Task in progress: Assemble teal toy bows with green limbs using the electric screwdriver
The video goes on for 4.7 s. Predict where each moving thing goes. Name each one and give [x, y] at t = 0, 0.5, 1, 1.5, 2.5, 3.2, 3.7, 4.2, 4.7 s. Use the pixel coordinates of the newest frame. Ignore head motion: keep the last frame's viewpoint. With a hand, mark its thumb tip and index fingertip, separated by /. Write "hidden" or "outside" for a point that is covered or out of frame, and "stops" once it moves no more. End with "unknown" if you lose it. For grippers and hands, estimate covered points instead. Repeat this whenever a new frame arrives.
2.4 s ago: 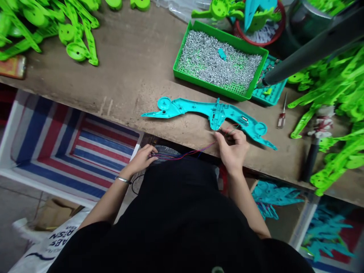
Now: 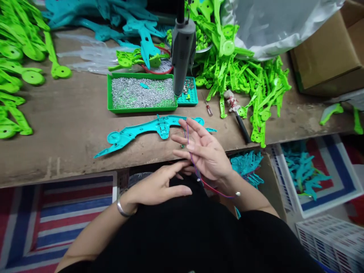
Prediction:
red and blue wire harness: [195, 165] [124, 147] [169, 142] [162, 140] [196, 139] [195, 146] [197, 148] stops
left hand: [190, 189]/[195, 169] [125, 166]/[130, 159] [153, 153]/[154, 154] [162, 144]/[161, 143] [168, 136]/[154, 113] [153, 126]/[153, 131] [162, 125]/[162, 128] stops
right hand: [186, 145]/[185, 118] [156, 161]/[149, 150] [212, 149]/[212, 145] [162, 143]/[155, 137] [173, 121]/[173, 124] [173, 125]/[172, 127] [176, 127]/[174, 130] stops

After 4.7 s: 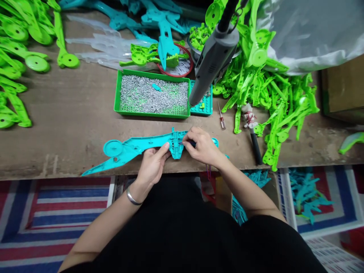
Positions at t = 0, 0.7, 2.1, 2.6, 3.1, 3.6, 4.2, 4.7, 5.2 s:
red and blue wire harness: [208, 170] [205, 173] [198, 168] [198, 168] [197, 168] [200, 168] [200, 166] [197, 160] [162, 143]
left hand: [173, 142]/[172, 141] [168, 148]/[167, 147] [156, 148]/[159, 149] [155, 150]/[160, 150] [156, 148]/[160, 149] [160, 148]/[161, 148] [162, 154]/[168, 152] [177, 170]/[183, 172] unknown
right hand: [186, 141]/[184, 144] [181, 143]/[180, 146] [188, 145]/[187, 134] [183, 145]/[183, 137] [182, 144]/[184, 136] [185, 143]/[185, 136] [188, 139]/[186, 134] [187, 138]/[186, 133] [198, 136]/[198, 135]

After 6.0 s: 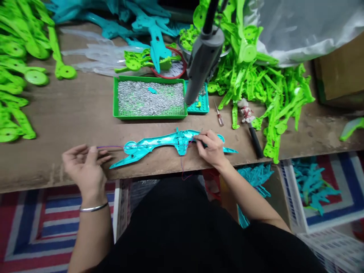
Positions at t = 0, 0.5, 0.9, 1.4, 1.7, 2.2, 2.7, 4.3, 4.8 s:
teal toy bow body: [181, 140] [198, 138] stops
red and blue wire harness: [156, 143] [163, 142] [141, 138] [140, 137] [140, 138] [157, 131] [161, 134] [160, 135] [164, 131]
green bow limb: [22, 120] [22, 120] [22, 120] [22, 120] [22, 120] [22, 120] [22, 120] outside [44, 141]
left hand: [100, 150]/[86, 148] [121, 142]/[120, 140] [123, 143]/[123, 142] [126, 141]/[129, 145] [128, 137]/[133, 143] [85, 122]/[88, 123] [31, 116]/[37, 115] outside [40, 155]/[48, 142]
right hand: [200, 140]/[194, 139] [190, 139]/[186, 131] [148, 137]/[145, 137] [150, 130]/[146, 128] [138, 142]/[134, 136] [145, 136]/[149, 138] [148, 136]/[151, 138] [147, 138]/[150, 139] [155, 131]/[156, 133]

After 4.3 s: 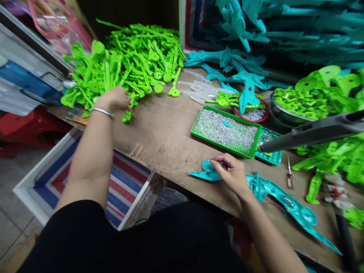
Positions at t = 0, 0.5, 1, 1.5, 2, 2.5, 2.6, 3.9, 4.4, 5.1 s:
red and blue wire harness: [224, 165] [227, 162] [228, 164] [228, 167] [228, 167] [228, 167] [227, 167] [227, 167] [228, 167] [207, 161]
green bow limb: [132, 100] [158, 133] [195, 157] [197, 158] [193, 158] [196, 155] [195, 156] [195, 157] stops
left hand: [131, 102]/[131, 106] [145, 138]/[150, 131] [178, 152]/[193, 152] [182, 152]/[198, 155] [195, 168]/[211, 168] [198, 166]/[214, 166] [198, 166]/[212, 166] [198, 167]/[213, 169] [199, 185]/[211, 171] [200, 166]/[197, 169]
right hand: [212, 161]/[211, 163] [219, 158]/[217, 159] [220, 160]/[218, 161] [220, 163]/[219, 165] [220, 162]/[218, 164] [220, 162]/[219, 164] [220, 162]/[219, 164] [220, 163]/[218, 163] [220, 163]/[218, 163] [204, 165]/[200, 165]

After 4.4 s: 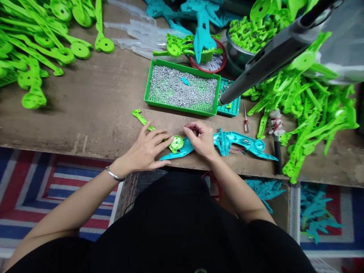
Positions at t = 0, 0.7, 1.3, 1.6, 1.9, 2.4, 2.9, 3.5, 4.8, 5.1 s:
red and blue wire harness: [193, 130] [169, 130] [166, 128] [168, 127] [167, 125] [171, 127] [172, 131] [170, 129] stops
left hand: [168, 157]/[177, 139] [163, 138]/[162, 141] [152, 140]/[150, 133] [153, 138]/[147, 130] [154, 136]/[147, 128] [165, 138]/[159, 132] [163, 139]/[160, 131] [165, 134]/[160, 132] stops
right hand: [184, 128]/[183, 129] [166, 135]/[163, 137] [159, 130]/[164, 134] [160, 132]/[162, 137] [160, 132]/[162, 136] [165, 134]/[165, 138] [166, 135]/[165, 137] [169, 136]/[164, 136] [164, 131]/[166, 135] [164, 131]/[166, 136]

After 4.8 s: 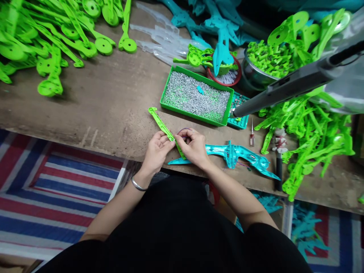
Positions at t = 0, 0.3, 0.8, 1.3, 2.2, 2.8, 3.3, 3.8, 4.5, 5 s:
red and blue wire harness: [183, 131] [183, 132] [181, 136] [167, 141] [170, 130] [164, 128] [157, 128] [161, 124] [160, 119] [159, 120]
left hand: [177, 141]/[171, 132] [177, 140]/[170, 133] [178, 139]/[169, 134] [177, 141]/[171, 135] [168, 134]/[163, 124] [169, 133]/[161, 125] [167, 133]/[161, 125] [168, 133]/[161, 126] stops
right hand: [176, 135]/[177, 140] [175, 136]/[176, 140] [177, 139]/[176, 139] [176, 148]/[172, 142] [173, 129]/[168, 130] [165, 131]/[156, 128] [157, 131]/[150, 131] [164, 124]/[158, 123] [162, 125]/[160, 120] [163, 126]/[160, 119]

